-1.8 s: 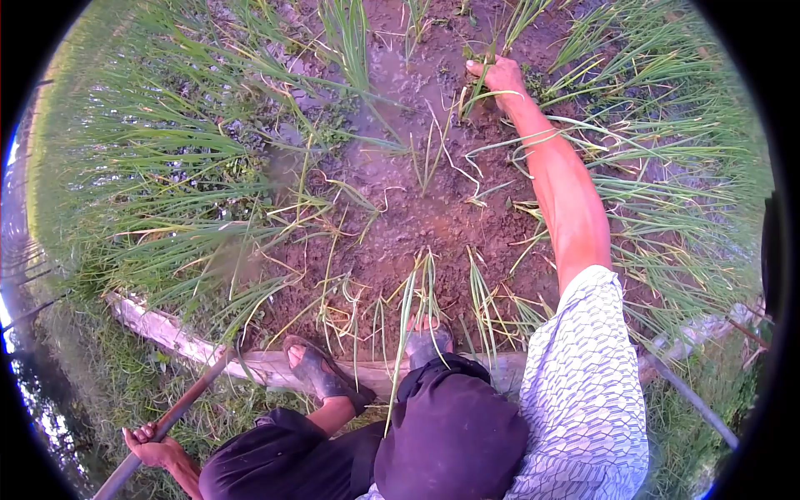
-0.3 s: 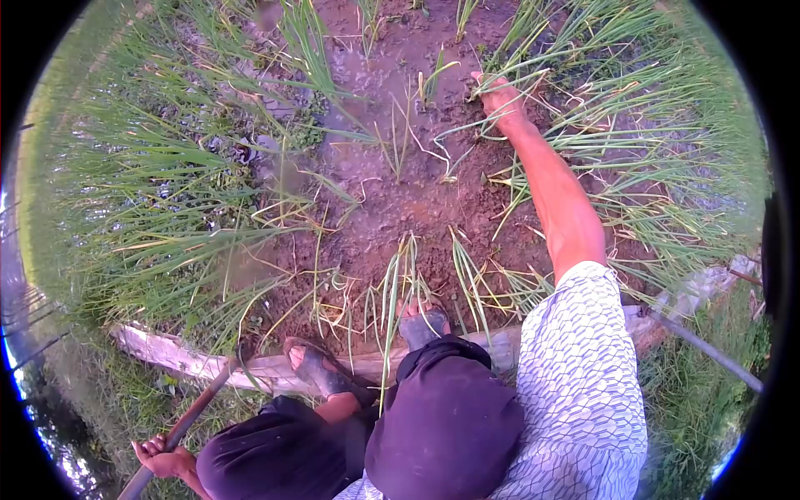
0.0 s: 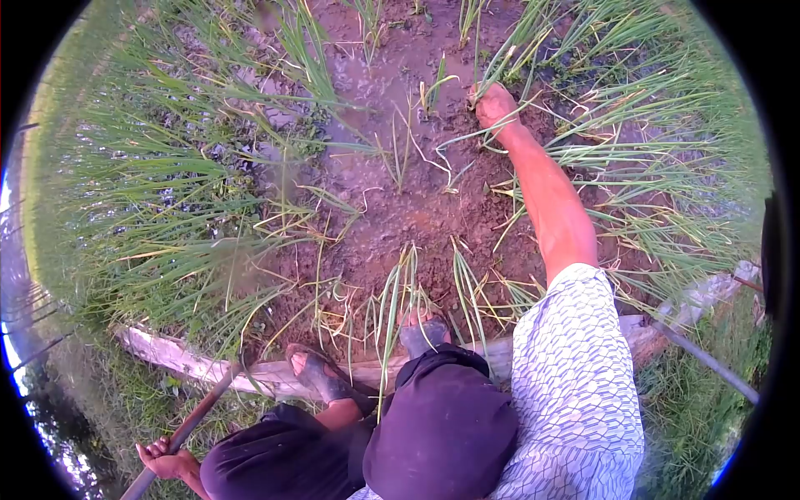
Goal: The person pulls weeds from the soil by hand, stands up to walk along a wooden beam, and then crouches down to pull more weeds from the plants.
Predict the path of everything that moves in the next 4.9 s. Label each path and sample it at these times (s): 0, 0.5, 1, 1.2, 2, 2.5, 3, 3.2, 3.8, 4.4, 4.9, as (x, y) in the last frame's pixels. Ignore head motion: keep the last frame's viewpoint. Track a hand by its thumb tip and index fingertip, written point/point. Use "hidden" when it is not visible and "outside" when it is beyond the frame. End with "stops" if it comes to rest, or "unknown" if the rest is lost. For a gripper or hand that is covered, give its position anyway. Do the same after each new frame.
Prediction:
bunch of weeds: (475, 97) (502, 84) hidden hidden hidden hidden (454, 71) (447, 69) (445, 72) (409, 70) (388, 86)
right hand: (473, 93)/(476, 95) (505, 86)/(508, 83) (519, 76)/(519, 70) (517, 77)/(516, 73) (495, 73)/(499, 82) (480, 58)/(485, 62) (460, 73)/(451, 67) (447, 76)/(442, 69) (446, 70)/(444, 65) (408, 68)/(406, 65) (392, 84)/(384, 79)

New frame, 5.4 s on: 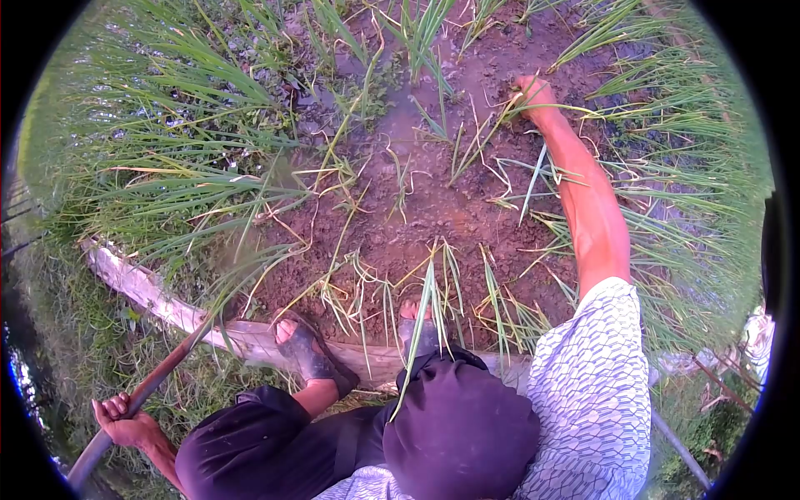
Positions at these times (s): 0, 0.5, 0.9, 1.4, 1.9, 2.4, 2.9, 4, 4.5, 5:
bunch of weeds: (516, 92) (506, 85) (479, 94) (439, 123) (384, 110) (370, 122) (359, 147) (365, 143) (352, 151) (321, 153)
right hand: (514, 95)/(518, 89) (500, 88)/(504, 79) (487, 102)/(474, 93) (441, 131)/(445, 126) (384, 113)/(387, 112) (371, 128)/(368, 117) (371, 155)/(355, 153) (358, 142)/(354, 132) (343, 145)/(347, 137) (323, 155)/(318, 146)

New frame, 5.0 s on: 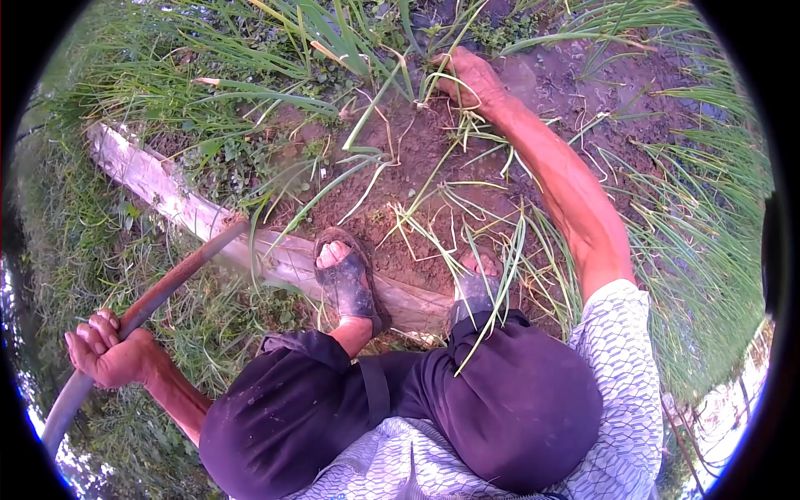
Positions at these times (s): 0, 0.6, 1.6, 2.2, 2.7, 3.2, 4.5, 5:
bunch of weeds: (439, 70) (438, 85) (482, 68) (429, 50) (524, 73) (503, 44) (522, 46) (519, 41)
left hand: (69, 334)/(90, 354) (69, 332)/(93, 352) (70, 333)/(92, 352) (68, 333)/(83, 347) (68, 334)/(91, 353) (68, 332)/(91, 351) (68, 333)/(87, 349) (70, 333)/(76, 341)
right hand: (442, 74)/(438, 62) (436, 91)/(435, 85) (485, 69)/(483, 64) (430, 50)/(426, 45) (526, 73)/(528, 69) (502, 45)/(497, 28) (525, 40)/(526, 28) (522, 39)/(524, 35)

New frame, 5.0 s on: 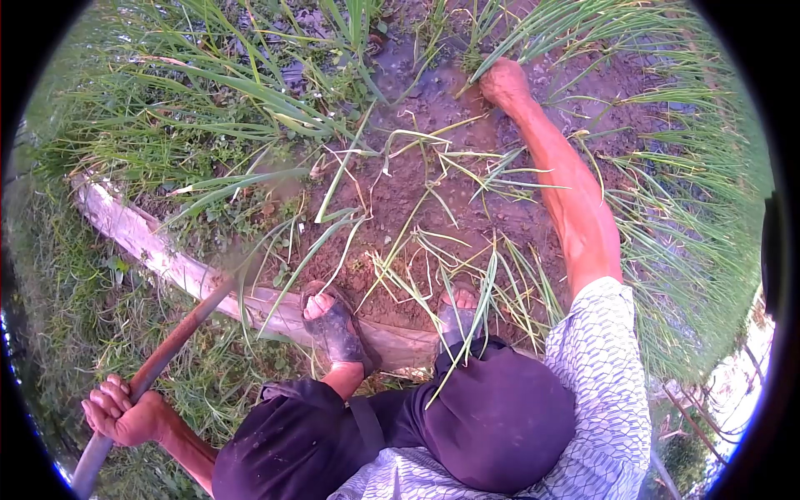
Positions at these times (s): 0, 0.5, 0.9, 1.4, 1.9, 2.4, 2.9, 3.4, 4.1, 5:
bunch of weeds: (479, 75) (471, 68) (478, 42) (483, 57) (493, 62) (610, 124) hidden hidden hidden hidden
right hand: (482, 73)/(483, 68) (470, 68)/(470, 62) (484, 43)/(484, 35) (488, 56)/(487, 58) (495, 57)/(497, 55) (604, 128)/(590, 112) (665, 344)/(660, 352) (487, 87)/(477, 76) (478, 96)/(474, 91) (442, 87)/(444, 82)

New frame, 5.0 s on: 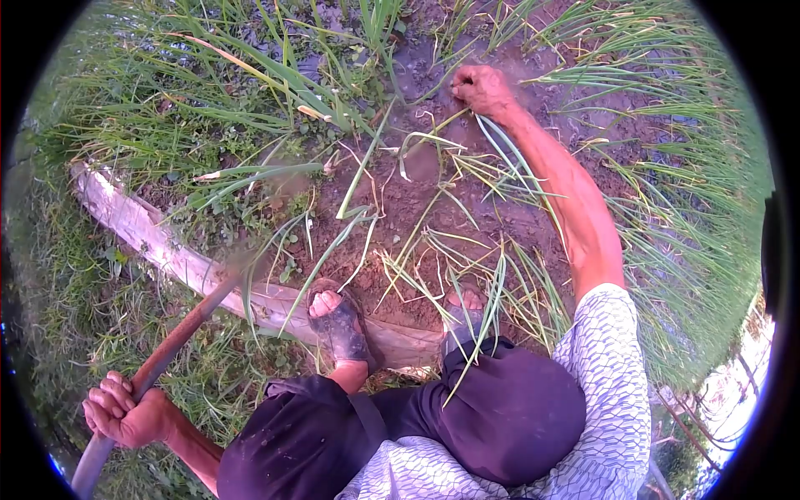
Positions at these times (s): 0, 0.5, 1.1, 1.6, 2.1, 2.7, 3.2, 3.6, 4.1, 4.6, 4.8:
bunch of weeds: (460, 81) (474, 68) (449, 63) (441, 55) (453, 40) (460, 56) (439, 32) (434, 29) (418, 18) (426, 17) (409, 15)
right hand: (458, 90)/(460, 85) (475, 64)/(472, 63) (445, 59)/(450, 59) (440, 59)/(443, 53) (449, 42)/(452, 38) (456, 47)/(454, 52) (444, 41)/(447, 36) (432, 34)/(437, 33) (417, 26)/(420, 25) (417, 25)/(423, 24) (407, 22)/(406, 5)

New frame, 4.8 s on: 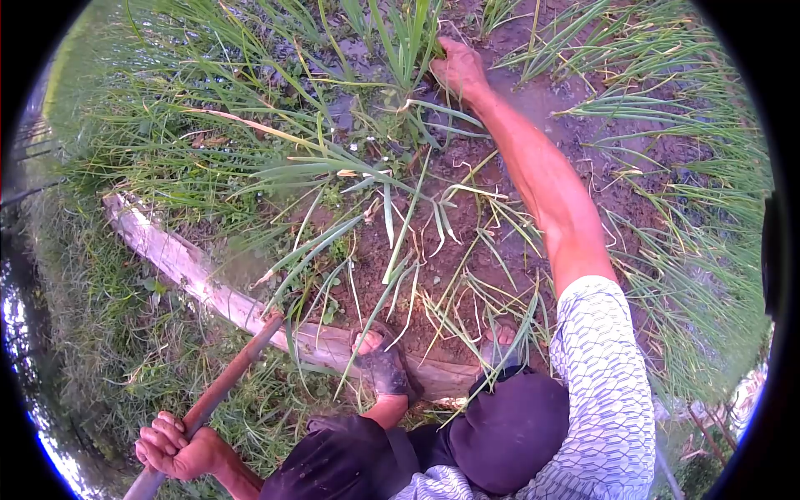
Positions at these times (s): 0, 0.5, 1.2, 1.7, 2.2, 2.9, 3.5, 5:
bunch of weeds: (436, 51) (423, 48) (607, 115) (523, 70) (507, 67) (518, 82) (529, 111) (439, 67)
right hand: (436, 60)/(432, 41) (428, 54)/(420, 40) (577, 112)/(575, 104) (521, 75)/(518, 67) (502, 67)/(498, 57) (530, 88)/(513, 71) (526, 107)/(525, 104) (448, 73)/(445, 64)

